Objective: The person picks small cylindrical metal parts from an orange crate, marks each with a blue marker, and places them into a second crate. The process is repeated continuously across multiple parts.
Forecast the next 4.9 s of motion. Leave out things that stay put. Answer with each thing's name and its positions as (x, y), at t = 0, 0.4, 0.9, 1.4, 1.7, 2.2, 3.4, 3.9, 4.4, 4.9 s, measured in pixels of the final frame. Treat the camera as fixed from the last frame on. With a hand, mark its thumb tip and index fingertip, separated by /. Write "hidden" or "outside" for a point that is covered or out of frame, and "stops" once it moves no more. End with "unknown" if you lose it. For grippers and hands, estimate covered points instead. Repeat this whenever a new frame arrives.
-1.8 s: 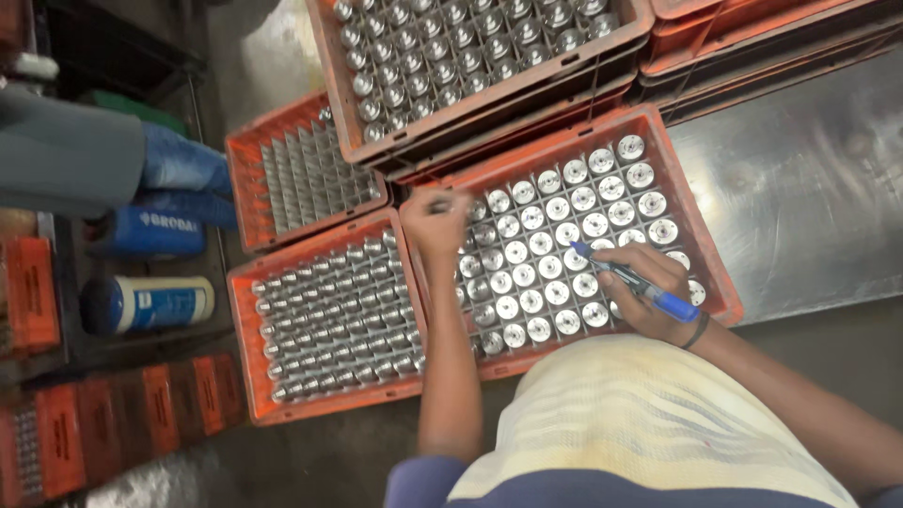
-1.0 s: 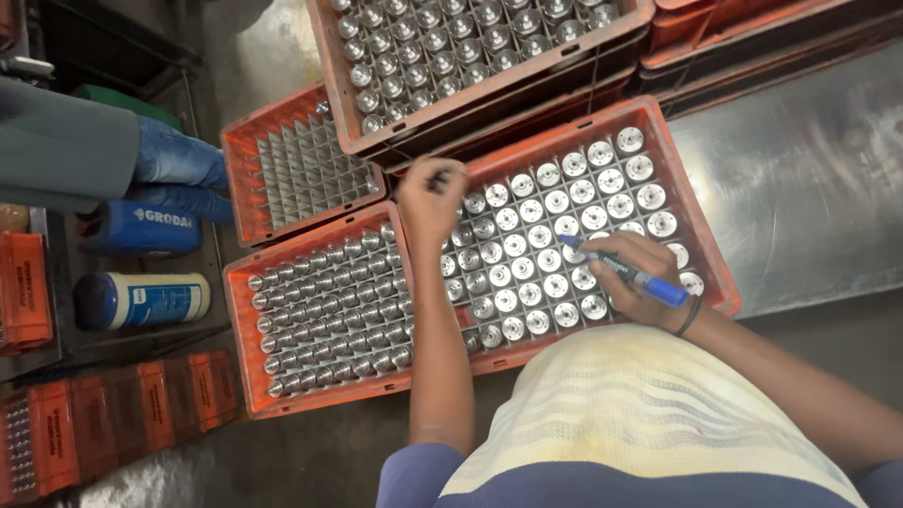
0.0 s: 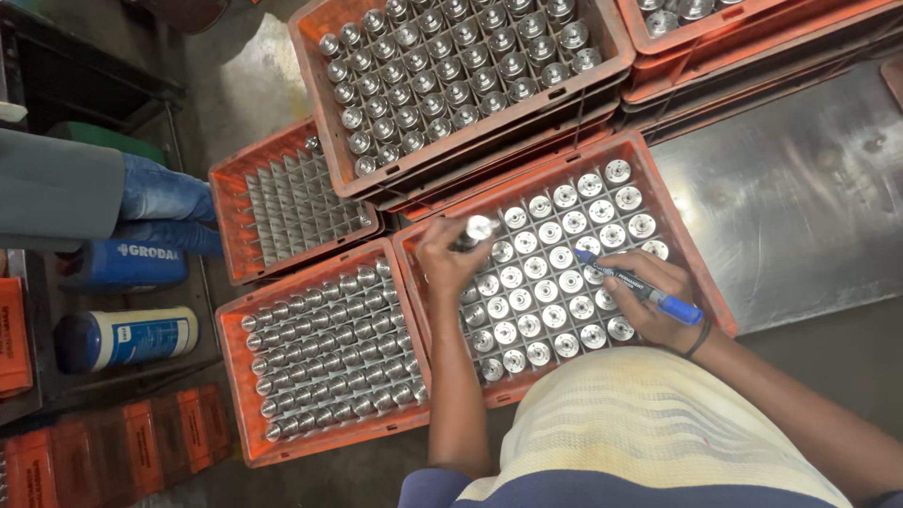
blue marker: (642, 288) (592, 325) (600, 312) (608, 295) (616, 294) (596, 306) (593, 317) (610, 304) (620, 300) (588, 326)
cylindrical metal part: (476, 231) (491, 252) (522, 266) (490, 226) stops
cylindrical metal part: hidden hidden hidden (474, 236) (482, 248) (517, 260) hidden hidden hidden hidden
cylindrical metal part: hidden hidden hidden hidden hidden hidden (506, 240) (529, 259) (506, 250) hidden
left hand: (487, 235)/(468, 218) (472, 230)/(488, 225) (522, 237)/(519, 230) (490, 232)/(478, 221) (497, 245)/(473, 234) (500, 232)/(521, 228) (495, 216)/(513, 215) (530, 227)/(526, 223) (524, 259)/(504, 242) (488, 239)/(511, 237)
right hand: (609, 281)/(605, 263) (565, 316)/(559, 300) (563, 311)/(557, 296) (575, 290)/(568, 273) (576, 290)/(572, 272) (558, 311)/(551, 297) (568, 309)/(564, 294) (571, 306)/(565, 291) (588, 292)/(582, 274) (563, 318)/(557, 303)

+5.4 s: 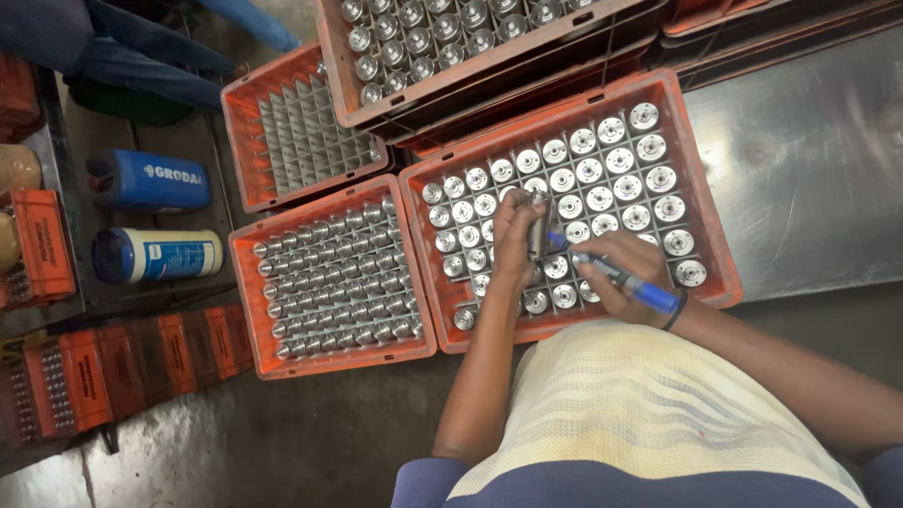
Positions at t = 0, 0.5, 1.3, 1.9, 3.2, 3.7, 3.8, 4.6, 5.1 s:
blue marker: (615, 274) (627, 267) (618, 282) (613, 278) (596, 278) (599, 271) (597, 273) (576, 292) (571, 296)
cylindrical metal part: hidden hidden (484, 227) (519, 245) hidden hidden hidden hidden hidden
cylindrical metal part: hidden hidden hidden hidden (507, 243) (489, 235) (489, 230) hidden hidden
left hand: (540, 200)/(536, 191) (541, 250)/(513, 227) (473, 228)/(480, 211) (515, 225)/(510, 205) (483, 213)/(515, 213) (504, 245)/(474, 224) (498, 256)/(470, 227) (482, 224)/(493, 223) (485, 228)/(497, 220)
right hand: (576, 275)/(572, 259) (592, 258)/(588, 242) (582, 272)/(573, 256) (573, 284)/(565, 269) (560, 292)/(551, 273) (565, 271)/(557, 255) (567, 271)/(559, 255) (542, 287)/(534, 272) (546, 297)/(535, 281)

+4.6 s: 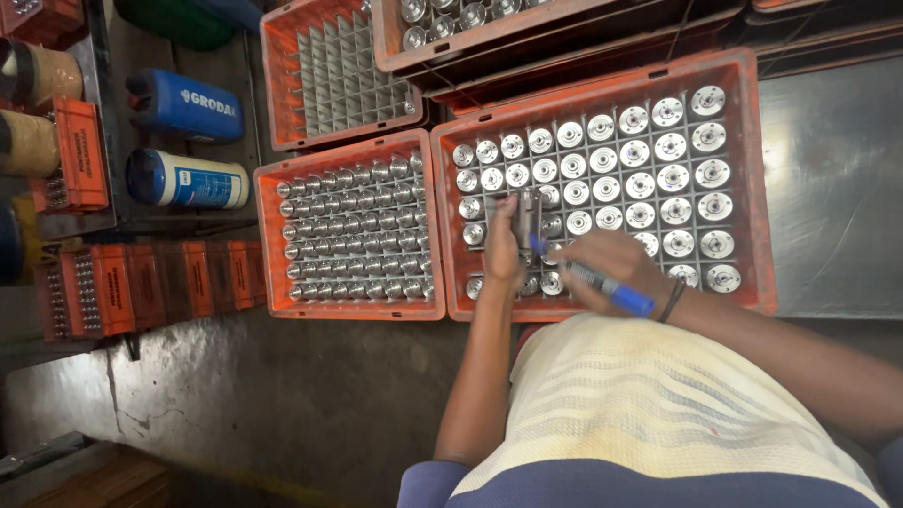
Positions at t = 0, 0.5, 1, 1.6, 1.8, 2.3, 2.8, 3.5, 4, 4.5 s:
blue marker: (595, 279) (589, 283) (608, 260) (582, 281) (591, 269) (598, 259) (611, 252) (590, 273) (598, 257) (595, 263)
cylindrical metal part: (529, 222) (519, 227) (466, 208) hidden hidden hidden hidden hidden hidden hidden
cylindrical metal part: hidden hidden hidden (519, 224) (518, 228) (469, 212) hidden hidden hidden hidden
cylindrical metal part: hidden hidden hidden hidden hidden hidden (445, 187) (519, 223) (463, 185) hidden
left hand: (510, 196)/(521, 196) (512, 200)/(525, 194) (485, 221)/(454, 196) (496, 196)/(523, 196) (511, 201)/(518, 192) (476, 215)/(449, 194) (458, 188)/(437, 170) (522, 196)/(519, 185) (468, 194)/(454, 170) (461, 186)/(464, 173)
right hand: (562, 269)/(555, 252) (563, 279)/(555, 262) (576, 257)/(570, 240) (552, 266)/(543, 252) (561, 268)/(554, 254) (564, 258)/(557, 239) (575, 247)/(569, 231) (560, 271)/(553, 253) (564, 254)/(558, 236) (565, 262)/(557, 244)

